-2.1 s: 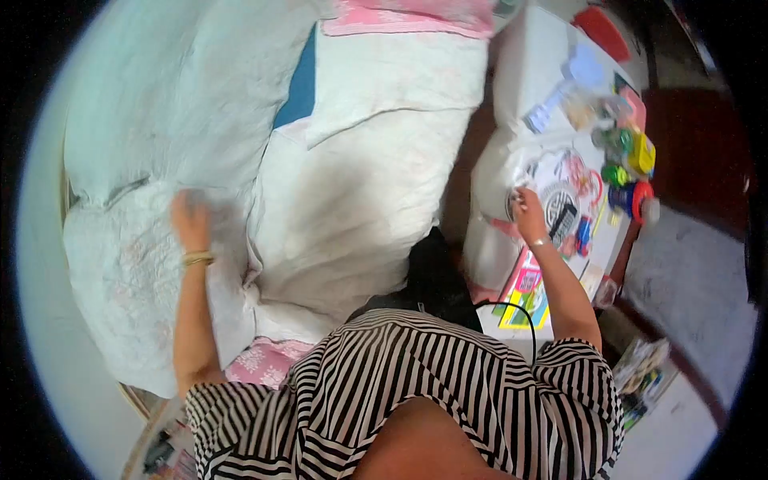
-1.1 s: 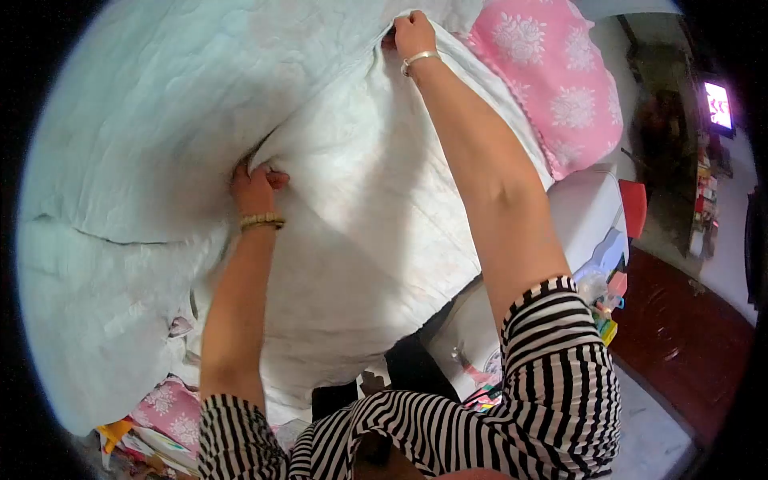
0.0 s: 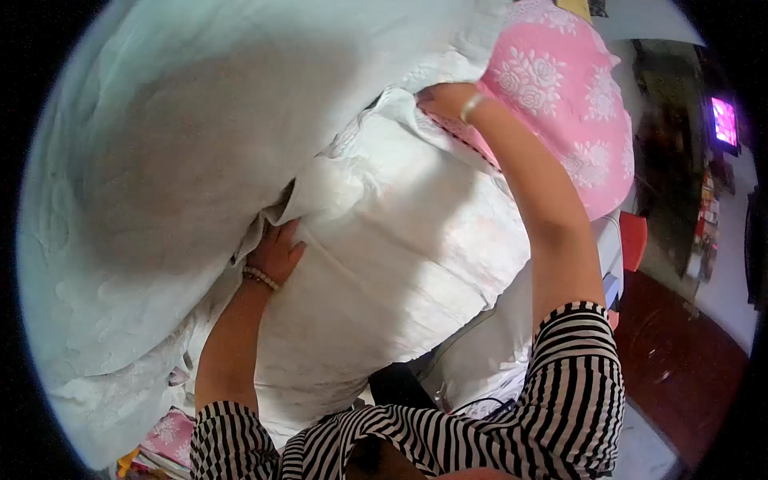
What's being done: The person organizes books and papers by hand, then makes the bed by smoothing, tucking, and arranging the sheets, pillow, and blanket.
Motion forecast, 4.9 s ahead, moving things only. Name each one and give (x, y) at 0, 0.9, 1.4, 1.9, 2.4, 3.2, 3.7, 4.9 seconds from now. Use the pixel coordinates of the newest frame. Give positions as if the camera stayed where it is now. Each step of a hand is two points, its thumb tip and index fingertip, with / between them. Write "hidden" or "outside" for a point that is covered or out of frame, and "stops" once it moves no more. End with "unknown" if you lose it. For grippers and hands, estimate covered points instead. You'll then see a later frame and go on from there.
white quilted seat sheet: (378, 252) (369, 250) (364, 259) (379, 255) (368, 253) (358, 263) (352, 253) (338, 263)
right hand: (427, 105)/(425, 100) (415, 103)/(427, 72) (392, 77)/(400, 51) (467, 142)/(493, 126) (315, 164)/(320, 142) (287, 221)/(281, 195) (300, 195)/(299, 167) (383, 361)/(383, 344)

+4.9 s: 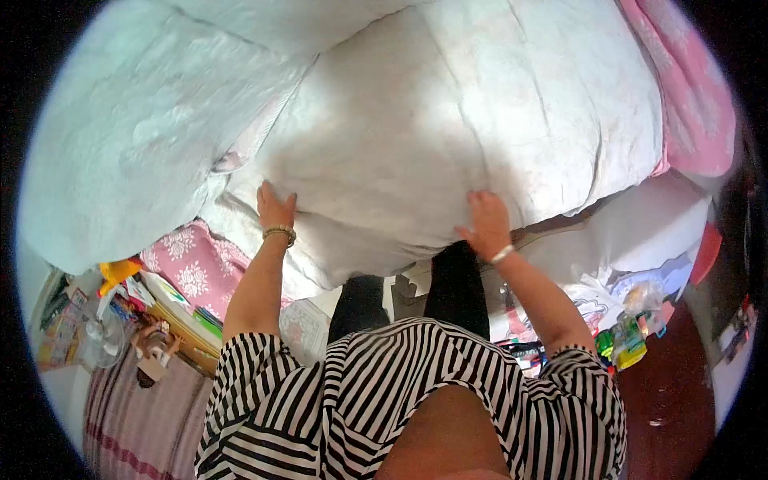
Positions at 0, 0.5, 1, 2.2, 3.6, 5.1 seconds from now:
white quilted seat sheet: (432, 138) (406, 157) (361, 172) (333, 184) (343, 175) (344, 182)
left hand: (295, 193)/(265, 178) (265, 199)/(253, 197) (241, 221)/(225, 221) (196, 221)/(187, 215) (240, 175)/(231, 161) (240, 166)/(223, 154)
right hand: (471, 217)/(481, 192) (412, 228)/(415, 221) (345, 208)/(340, 190) (268, 133)/(256, 120) (278, 124)/(273, 103) (256, 153)/(249, 127)

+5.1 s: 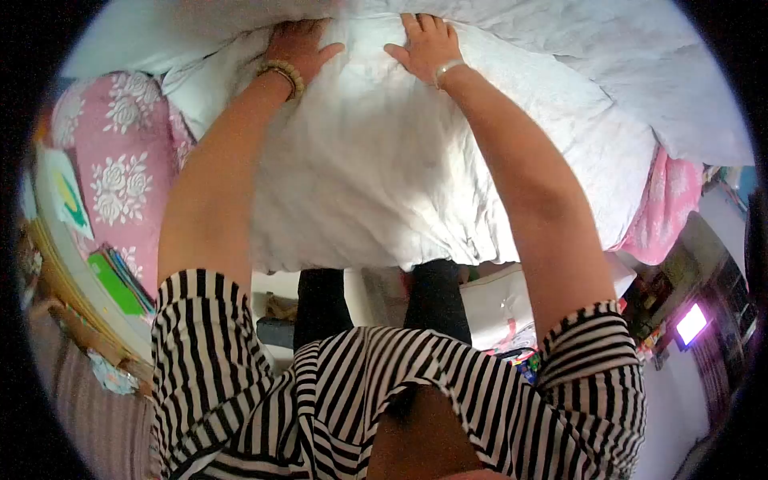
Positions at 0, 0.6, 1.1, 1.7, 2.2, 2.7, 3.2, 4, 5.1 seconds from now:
white quilted seat sheet: (402, 150) (408, 149) (402, 155) (421, 159) (413, 150) (408, 158) stops
stack of books with green cover: (120, 282) (120, 282) (120, 282) (120, 282) (120, 282) (120, 282) (130, 267) (51, 254) (81, 252)
paper with corn drawing: (68, 196) (68, 196) (68, 196) (68, 196) (68, 196) (68, 196) (68, 196) (68, 196) (108, 199)
left hand: (333, 44)/(325, 12) (248, 212)/(230, 180) (196, 200)/(197, 170) (215, 243)/(200, 210) (268, 249)/(265, 217) (138, 296)/(119, 288) (121, 286)/(109, 277) (47, 260)/(45, 239) (78, 237)/(80, 224)
right hand: (389, 49)/(407, 18) (375, 208)/(391, 186) (307, 237)/(314, 224) (339, 271)/(342, 259) (336, 256)/(337, 240) (336, 216)/(339, 206) (178, 300)/(183, 287) (86, 277)/(84, 254) (99, 262)/(102, 250)

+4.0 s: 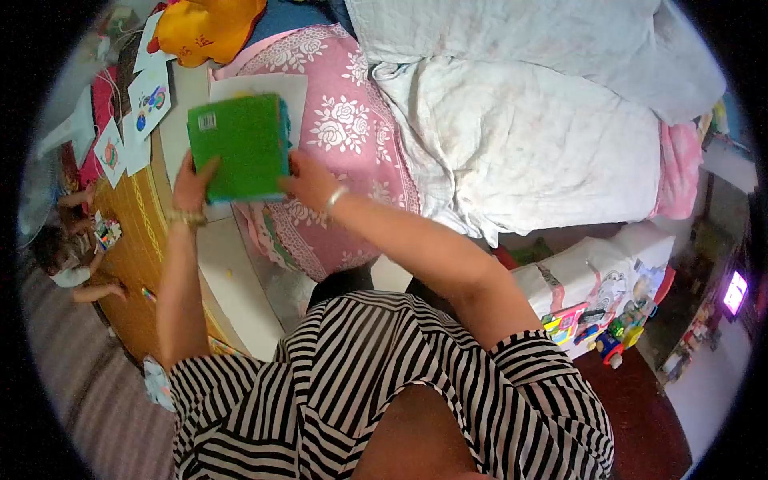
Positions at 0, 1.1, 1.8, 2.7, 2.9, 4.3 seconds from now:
stack of books with green cover: (239, 149) (286, 160) (255, 200) (212, 207) stops
paper with corn drawing: (264, 86) (329, 129) (288, 144) hidden hidden hidden
pink pillow with lace-edged rose cover: (330, 144) (330, 144) (330, 144) (318, 164) (321, 163) (298, 145)
left hand: (217, 159)/(211, 146) (251, 166)/(245, 161) (214, 211)/(208, 199) (257, 161)/(240, 166) (243, 151)/(230, 151) (194, 97)/(192, 92)
right hand: (285, 183)/(287, 164) (308, 174)/(304, 171) (280, 216)/(281, 212) (338, 256)/(333, 250) (338, 259)/(334, 254) (324, 104)/(323, 98)

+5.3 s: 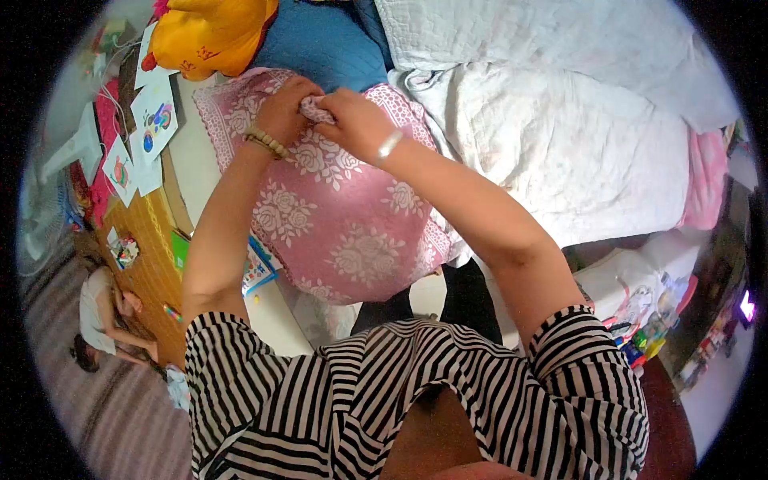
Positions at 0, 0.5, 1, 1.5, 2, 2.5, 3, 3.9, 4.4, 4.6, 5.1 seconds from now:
white quilted seat sheet: (558, 150) (552, 154) (549, 151) (534, 151) (543, 154) (548, 155) (535, 148) (516, 145) (518, 147) (521, 140) (524, 144)
pink pillow with lace-edged rose cover: (330, 192) (347, 207) (345, 203) (336, 210) (353, 197) stops
left hand: (304, 110)/(318, 86) (267, 149)/(264, 144) (272, 145)/(264, 140) (273, 145)/(265, 138) (237, 135)/(232, 98) (428, 112)/(415, 84) (385, 89)/(385, 79) (330, 92)/(346, 77) (346, 84)/(351, 68) stops
right hand: (329, 121)/(332, 105) (420, 138)/(420, 129) (424, 146)/(422, 144) (384, 132)/(365, 129) (419, 172)/(411, 164) (431, 105)/(434, 84) (397, 86)/(394, 77) (393, 93)/(399, 81) (398, 83)/(399, 77) (408, 77)/(411, 65) (400, 82)/(403, 69)

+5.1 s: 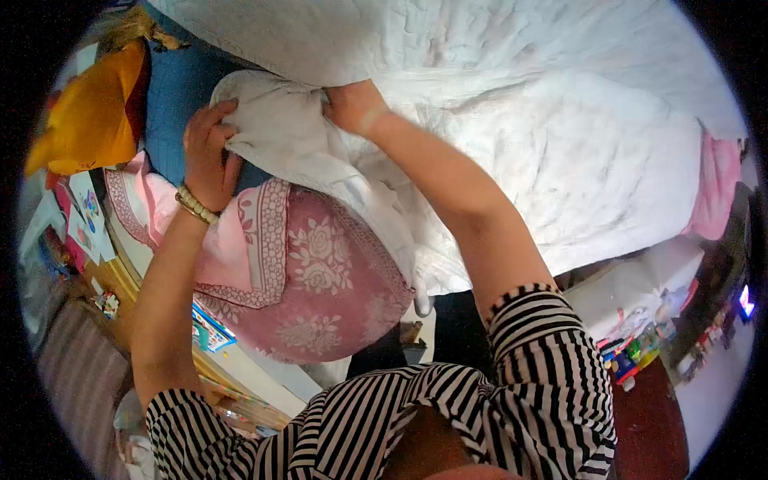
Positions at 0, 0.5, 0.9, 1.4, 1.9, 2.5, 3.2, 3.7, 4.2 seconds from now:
white quilted seat sheet: (504, 174) (476, 177) (466, 190) (475, 220) (484, 211) (479, 224) (439, 259) (432, 244) (419, 242)
pink pillow with lace-edged rose cover: (294, 258) (294, 258) (294, 258) (294, 258) (283, 285) (273, 357) (282, 393) stops
left hand: (234, 145)/(232, 129) (218, 132)/(226, 118) (220, 128)/(228, 114) (221, 124)/(229, 108) (225, 120)/(231, 102) (213, 118)/(222, 90) (206, 91)/(205, 78) (204, 101)/(205, 85) (201, 107)/(197, 89)
right hand: (328, 108)/(333, 86) (378, 211)/(371, 192) (394, 302)/(394, 280) (392, 322)/(391, 307) (368, 302)/(372, 280) (336, 354)/(330, 342) (363, 391)/(351, 371) (284, 387)/(270, 371) (390, 285)/(386, 268)

